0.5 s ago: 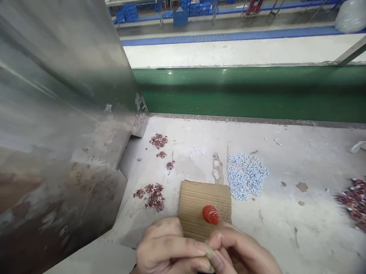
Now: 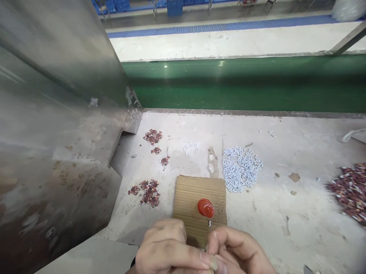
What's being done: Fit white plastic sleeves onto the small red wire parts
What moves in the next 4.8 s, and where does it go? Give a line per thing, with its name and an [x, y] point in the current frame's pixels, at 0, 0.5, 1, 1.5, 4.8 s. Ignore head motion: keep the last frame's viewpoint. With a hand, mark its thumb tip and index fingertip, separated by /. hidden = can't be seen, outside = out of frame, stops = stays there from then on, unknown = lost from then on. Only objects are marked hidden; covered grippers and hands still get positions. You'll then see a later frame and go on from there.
small red wire part: hidden [164, 220] [155, 211] [151, 217] hidden
left hand: outside/[214, 264] [168, 225]/[176, 211] [159, 219]/[161, 202] [156, 223]/[154, 219] unknown

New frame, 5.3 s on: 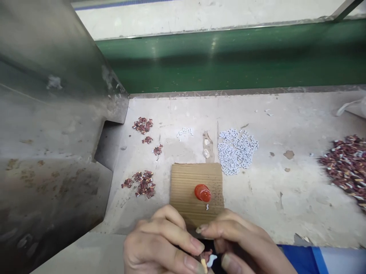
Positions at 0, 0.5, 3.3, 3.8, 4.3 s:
small red wire part: [205, 260] [209, 207] [292, 84] [292, 84] hidden
small red wire part: [158, 150] [158, 150] hidden hidden [208, 171]
white plastic sleeve: [212, 260] [221, 210] hidden hidden hidden
left hand: outside [187, 247]/[175, 221] unknown

